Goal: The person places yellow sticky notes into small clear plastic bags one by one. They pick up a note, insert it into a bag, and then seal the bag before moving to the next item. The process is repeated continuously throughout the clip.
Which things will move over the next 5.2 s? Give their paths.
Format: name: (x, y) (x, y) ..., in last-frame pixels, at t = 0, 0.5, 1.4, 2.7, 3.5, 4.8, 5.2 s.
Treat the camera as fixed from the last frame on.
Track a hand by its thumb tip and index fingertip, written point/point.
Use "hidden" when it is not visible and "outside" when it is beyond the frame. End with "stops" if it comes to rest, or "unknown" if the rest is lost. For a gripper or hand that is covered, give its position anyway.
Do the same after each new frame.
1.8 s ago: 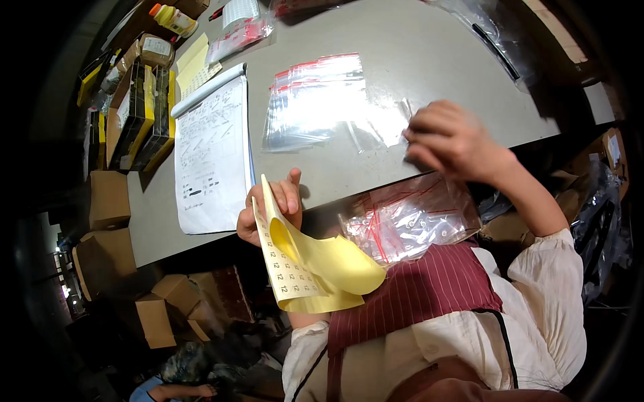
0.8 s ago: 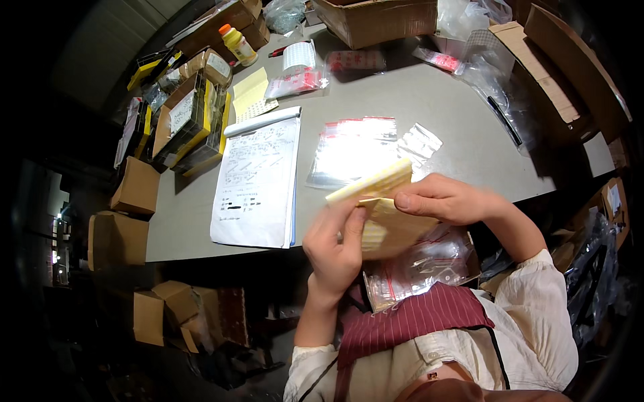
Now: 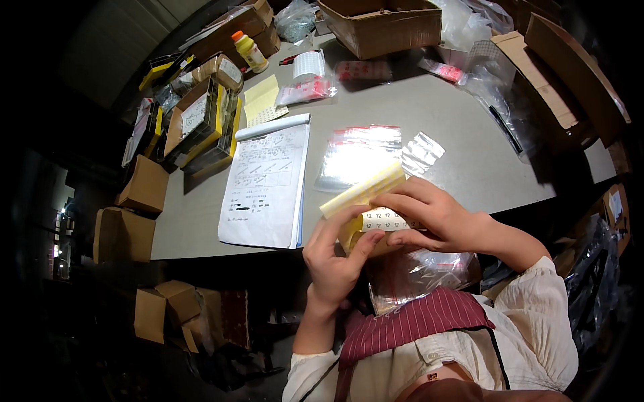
yellow sheet of number stickers: (372, 211) (396, 232) (392, 240) (374, 231) stops
small clear zip bag: (421, 154) (421, 154) (421, 154) hidden (451, 140) (442, 130) hidden
small clear zip bag: hidden hidden hidden hidden (402, 139) (402, 139) (418, 144)
left hand: (379, 231)/(361, 209) (382, 231)/(375, 227) (381, 219)/(375, 220) (357, 206)/(347, 223) (354, 208)/(350, 216) (355, 206)/(350, 214) (353, 210)/(355, 211)
right hand: (394, 244)/(379, 202) (404, 238)/(403, 223) (415, 221)/(406, 205) (387, 146)/(385, 136) (438, 153)/(426, 138) (409, 156)/(406, 148) (422, 140)/(429, 129)

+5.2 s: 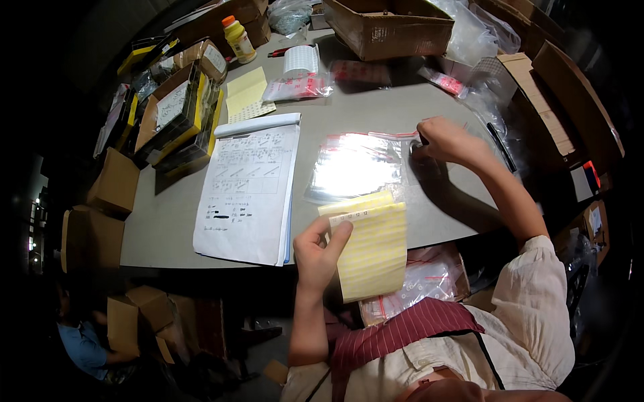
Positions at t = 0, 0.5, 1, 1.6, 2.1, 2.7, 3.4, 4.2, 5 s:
small clear zip bag: (415, 156) (440, 131) (440, 131) (440, 131) hidden hidden hidden hidden hidden
small clear zip bag: (385, 157) (392, 155) (415, 148) (415, 148) hidden hidden hidden hidden hidden
small clear zip bag: hidden hidden hidden (377, 149) (410, 157) (436, 148) (436, 148) hidden hidden
small clear zip bag: hidden hidden hidden hidden (382, 161) (406, 156) (417, 161) hidden hidden
small clear zip bag: hidden hidden hidden hidden hidden hidden (377, 157) (393, 156) (428, 149)
right hand: (418, 151)/(426, 140) (390, 148)/(397, 134) (375, 214)/(372, 204) (381, 188)/(380, 177) (419, 167)/(429, 150) (410, 146)/(408, 132) (375, 218)/(366, 205) (400, 155)/(408, 143) (410, 142)/(419, 126)

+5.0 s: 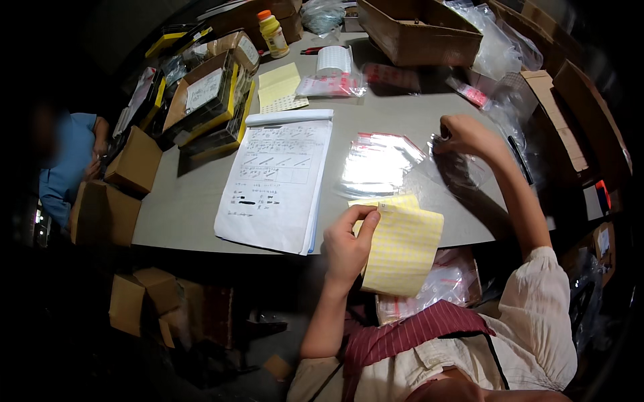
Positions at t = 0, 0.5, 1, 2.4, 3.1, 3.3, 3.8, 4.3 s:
yellow sheet of number stickers: (401, 246) (402, 249) (400, 253) (416, 269) (432, 272) (436, 268) (434, 259) (423, 254)
small clear zip bag: (451, 156) (454, 169) stops
left hand: (373, 214)/(373, 213) (374, 215)/(372, 214) (373, 216)/(373, 214) (395, 256)/(395, 247) (405, 261)/(405, 252) (409, 254)/(411, 243) (405, 244)/(407, 235) (402, 233)/(402, 225)
right hand: (435, 148)/(444, 134) (396, 208)/(388, 197) (399, 220)/(390, 207) (416, 243)/(395, 226) (425, 248)/(420, 217) (430, 247)/(422, 222) (436, 236)/(433, 220) (435, 225)/(431, 209)

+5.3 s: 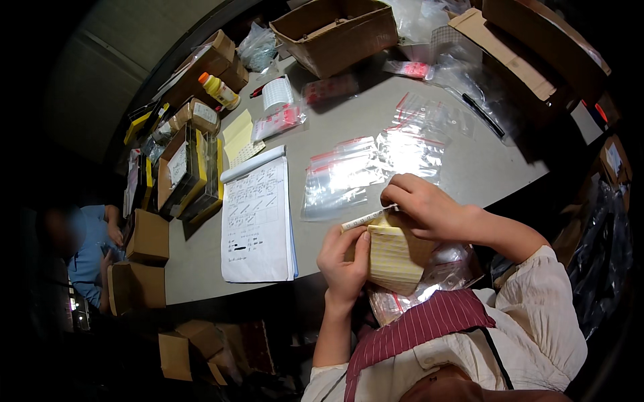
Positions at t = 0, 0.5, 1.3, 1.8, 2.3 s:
yellow sheet of number stickers: (395, 253) (397, 253) (395, 250) (397, 253) (377, 247)
left hand: (366, 235)/(364, 229) (366, 235)/(363, 229) (363, 233)/(361, 230) (362, 234)/(361, 229) (342, 231)/(341, 229)
right hand: (407, 223)/(391, 203) (397, 217)/(391, 204) (407, 216)/(398, 200) (406, 216)/(401, 209) (436, 163)/(439, 159)

